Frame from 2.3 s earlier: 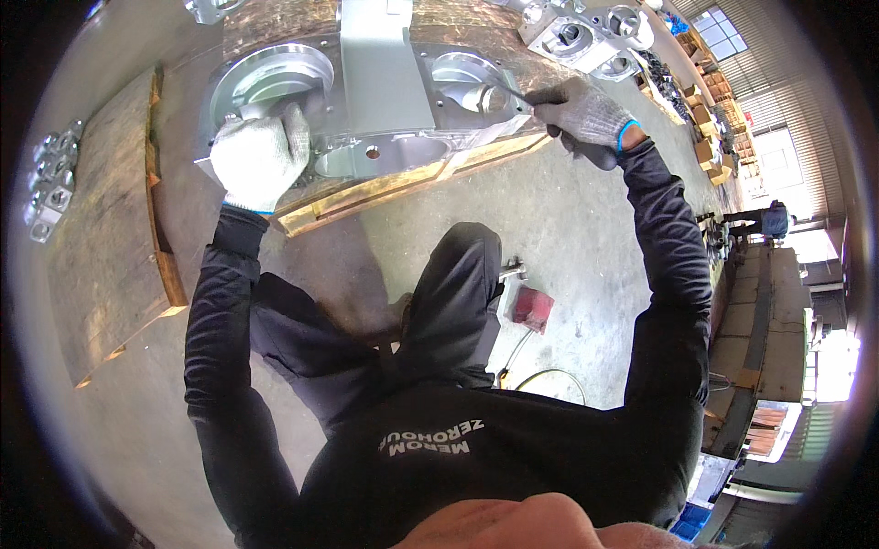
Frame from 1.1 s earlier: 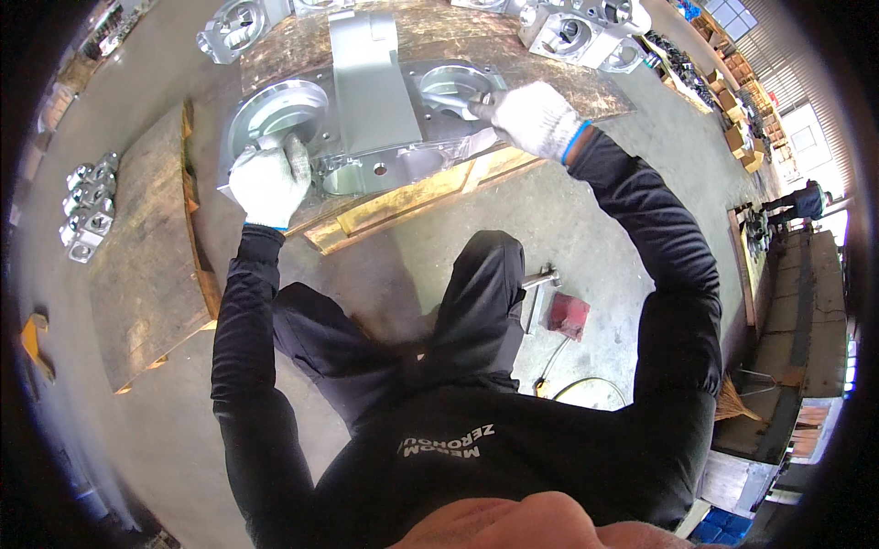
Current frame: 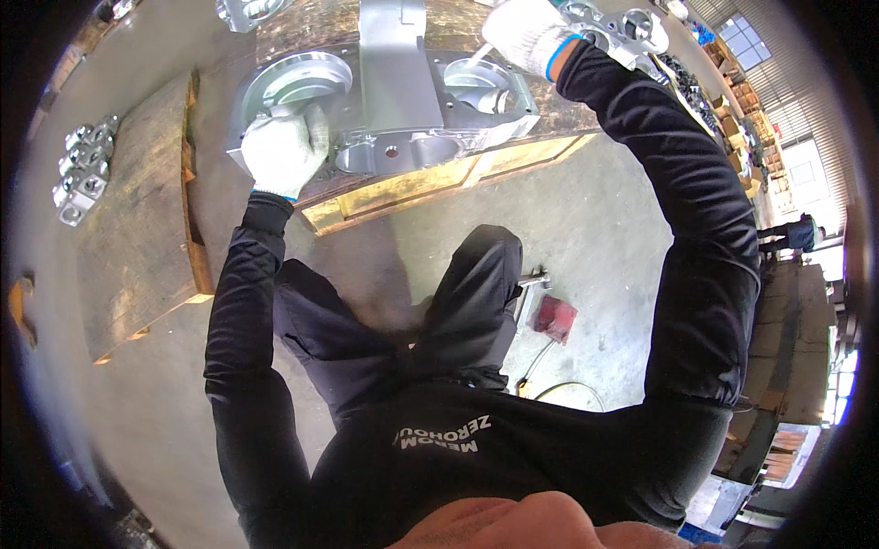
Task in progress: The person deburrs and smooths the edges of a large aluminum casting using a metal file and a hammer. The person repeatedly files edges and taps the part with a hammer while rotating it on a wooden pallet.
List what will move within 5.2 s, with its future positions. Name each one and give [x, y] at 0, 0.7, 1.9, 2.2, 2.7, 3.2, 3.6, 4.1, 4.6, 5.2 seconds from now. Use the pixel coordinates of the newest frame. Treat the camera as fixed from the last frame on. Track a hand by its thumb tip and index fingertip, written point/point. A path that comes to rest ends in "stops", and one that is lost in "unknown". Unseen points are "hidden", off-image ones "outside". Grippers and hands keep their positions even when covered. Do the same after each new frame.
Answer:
metal file with green and black handle: [479, 56] [502, 76] [490, 91] [515, 87] [550, 62] [576, 130] [529, 130] [515, 97] [502, 112] [459, 117]
left hand: [318, 109]/[295, 128] [323, 110]/[309, 126] [311, 108]/[295, 126] [312, 110]/[291, 134] [317, 109]/[296, 128] [322, 103]/[300, 128] [314, 107]/[288, 126] [308, 108]/[288, 123] [323, 116]/[292, 116] [355, 145]/[304, 138]
right hand: [497, 45]/[494, 41] [497, 47]/[493, 34] [500, 89]/[510, 83] [497, 81]/[518, 61] [555, 80]/[572, 86] [580, 134]/[571, 152] [527, 172]/[535, 145] [516, 147]/[524, 120] [494, 167]/[507, 135] [466, 179]/[473, 141]

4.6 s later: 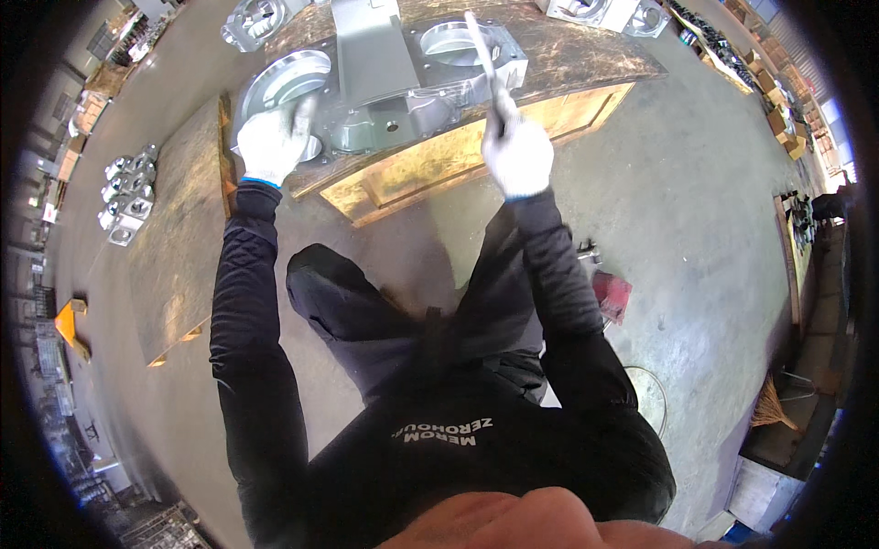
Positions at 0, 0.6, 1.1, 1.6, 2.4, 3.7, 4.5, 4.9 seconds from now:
large aluminum casting: [374, 82] [381, 87] [380, 82] [376, 83] [374, 78] [372, 83] [354, 87] [344, 97]
metal file with green and black handle: [488, 66] [440, 77] [426, 74] [382, 107] [365, 126] [426, 182] [356, 33] [313, 54]
left hand: [316, 105]/[293, 111] [346, 123]/[304, 128] [349, 123]/[313, 134] [322, 99]/[316, 132] [314, 73]/[315, 86] [316, 68]/[312, 81] [339, 109]/[333, 123] [338, 110]/[331, 119]
right hand: [493, 123]/[499, 88] [461, 138]/[460, 98] [444, 125]/[451, 88] [399, 164]/[395, 118] [386, 184]/[386, 147] [449, 239]/[447, 206] [383, 26]/[380, 20] [327, 53]/[322, 42]

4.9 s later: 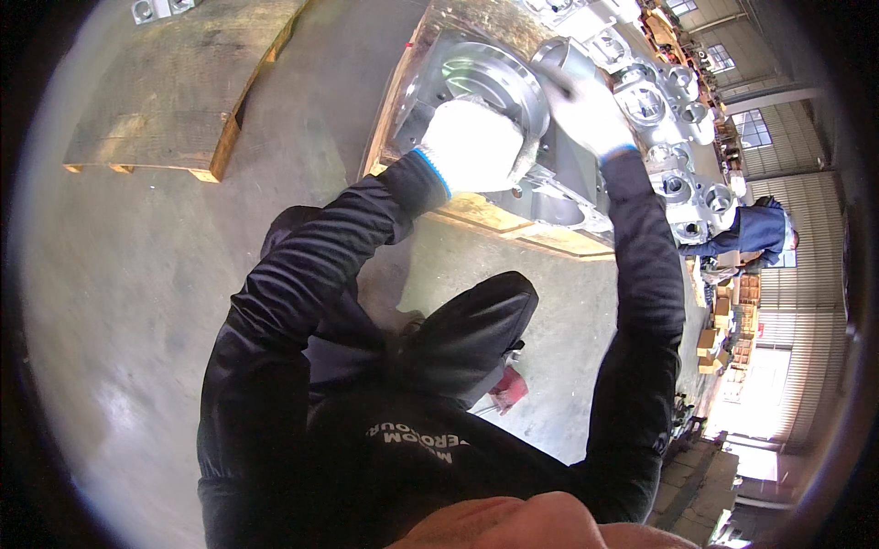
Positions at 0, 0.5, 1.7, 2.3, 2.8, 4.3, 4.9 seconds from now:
large aluminum casting: [538, 144] [533, 143] [545, 152] [513, 160] [523, 144] [529, 128] [533, 127]
metal file with green and black handle: [529, 66] [464, 33] [447, 84] [427, 92] [419, 90] [526, 115] [472, 91]
left hand: [526, 149]/[504, 142] [526, 148]/[497, 147] [528, 145]/[501, 142] [493, 187]/[506, 150] [458, 182]/[465, 154] [416, 85]/[404, 71] [400, 81]/[397, 83]
right hand: [545, 85]/[540, 65] [494, 55]/[491, 35] [500, 104]/[484, 79] [497, 129]/[473, 99] [464, 135]/[446, 102] [546, 171]/[547, 135] [483, 157]/[485, 126]

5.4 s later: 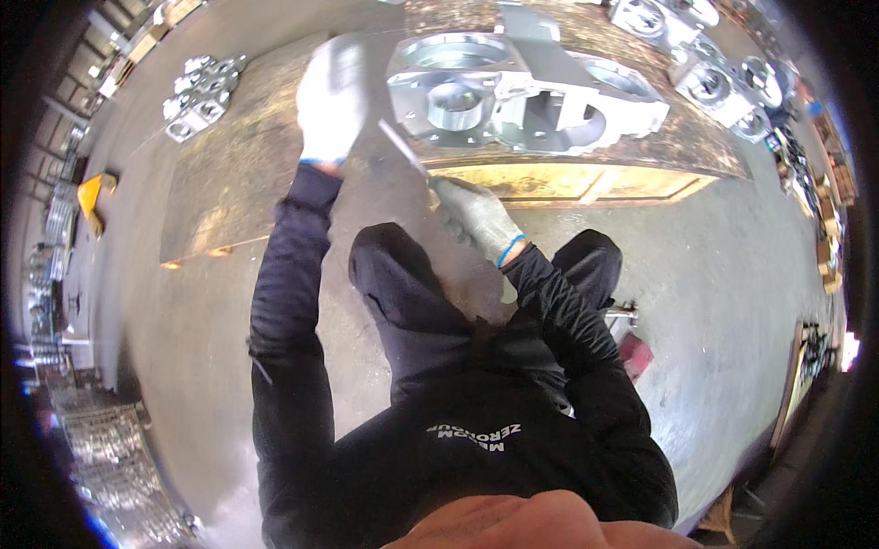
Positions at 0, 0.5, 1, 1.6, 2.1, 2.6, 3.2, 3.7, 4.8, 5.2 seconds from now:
large aluminum casting: [525, 89] [533, 88] [526, 88] [530, 94] [531, 95] [531, 95] [531, 95] [531, 95] [513, 91] [487, 83]
metal file with green and black handle: [415, 159] [401, 145] [395, 134] [401, 139] [501, 230] [554, 186] [568, 184] [550, 153] [528, 141] hidden
left hand: [348, 69]/[348, 47] [453, 63]/[445, 63] [459, 78]/[450, 60] [461, 73]/[448, 56] [435, 114]/[424, 94] [546, 183]/[549, 207] [571, 171]/[561, 187] [555, 149]/[553, 170] [451, 44]/[422, 57] [442, 36]/[408, 51]
right hand: [445, 191]/[439, 201] [410, 142]/[403, 147] [408, 130]/[401, 137] [418, 140]/[411, 147] [511, 269]/[513, 242] [574, 243]/[574, 215] [582, 211]/[578, 194] [566, 200]/[564, 171] [529, 150]/[519, 150] [511, 99]/[508, 94]

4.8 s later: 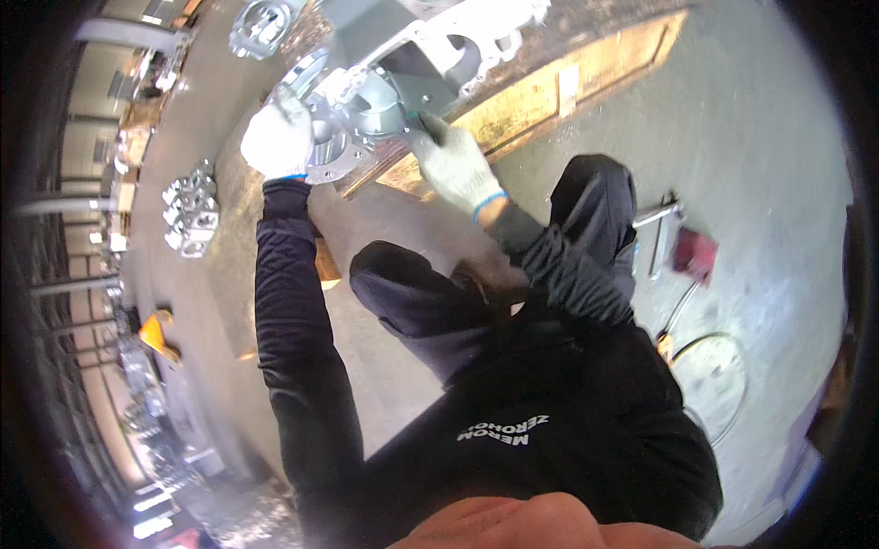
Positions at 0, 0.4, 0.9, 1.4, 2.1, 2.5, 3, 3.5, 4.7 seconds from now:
large aluminum casting: [385, 71] [364, 79] [334, 152] [348, 159] [436, 94] [415, 91] [417, 90] [418, 85] [415, 109]
metal file with green and black handle: [409, 117] hidden hidden hidden [490, 110] [505, 67] [508, 69] [509, 74] [445, 53]
left hand: [284, 88]/[282, 110] [276, 86]/[271, 113] [281, 95]/[267, 104] [304, 101]/[291, 107] [371, 123]/[356, 123] [383, 126]/[368, 123] [391, 119]/[374, 114] [393, 124]/[374, 122] [398, 112]/[380, 103]
right hand: [410, 128]/[413, 128] [371, 89]/[374, 82] [441, 107]/[432, 102] [453, 103]/[442, 103] [540, 151]/[525, 107] [555, 126]/[558, 89] [551, 117]/[553, 86] [545, 111]/[534, 94] [463, 105]/[461, 90]

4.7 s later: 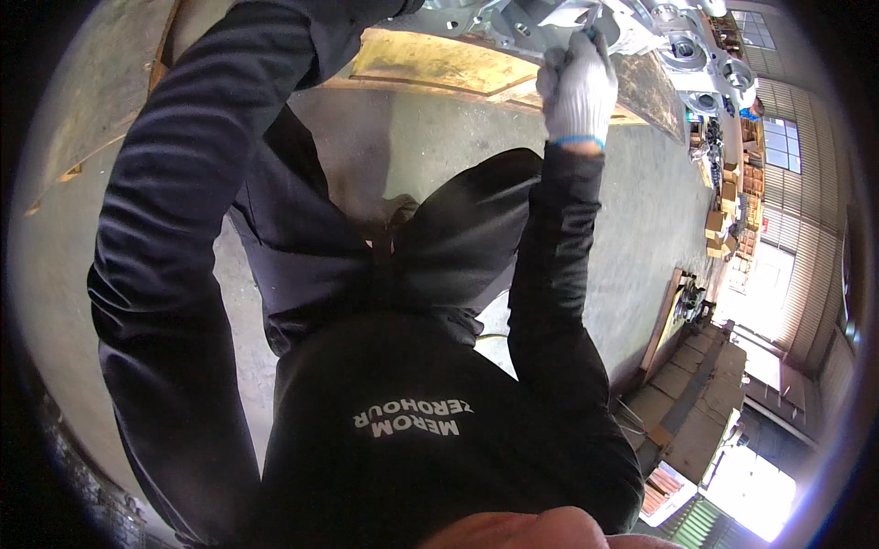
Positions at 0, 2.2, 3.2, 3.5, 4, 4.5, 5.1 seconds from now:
large aluminum casting: [515, 19] outside stops
ball-peen hammer: hidden [485, 242] [576, 168] [601, 182] [574, 236] [443, 304] [492, 218]
steel chisel: hidden [494, 255] [543, 181] [552, 101] [549, 66] [552, 48] [557, 37]
left hand: [546, 20]/outside outside [579, 171]/[558, 156] [579, 107]/[567, 88] [589, 28]/[574, 54] [601, 21]/[579, 43] [595, 24]/[579, 37]
right hand: [546, 59]/[556, 49] [479, 251]/[480, 261] [539, 216]/[545, 189] [570, 216]/[565, 202] [540, 239]/[551, 237] [453, 318]/[470, 274] [489, 247]/[528, 203]

